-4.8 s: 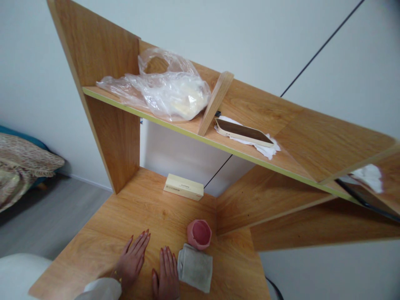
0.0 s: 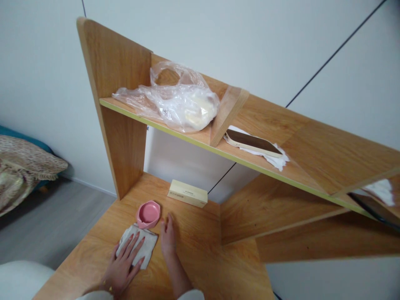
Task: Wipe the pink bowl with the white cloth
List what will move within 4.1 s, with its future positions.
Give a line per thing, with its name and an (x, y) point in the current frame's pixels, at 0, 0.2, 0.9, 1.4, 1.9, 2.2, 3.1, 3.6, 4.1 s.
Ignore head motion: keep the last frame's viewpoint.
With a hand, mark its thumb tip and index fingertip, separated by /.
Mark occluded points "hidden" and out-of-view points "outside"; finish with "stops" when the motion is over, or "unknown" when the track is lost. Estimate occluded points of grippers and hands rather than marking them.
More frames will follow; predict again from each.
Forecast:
left hand: (140, 259)/(144, 241) (138, 259)/(143, 240) (154, 284)/(171, 264) stops
right hand: (167, 225)/(168, 218) (176, 252)/(181, 238) (176, 273)/(184, 256) stops

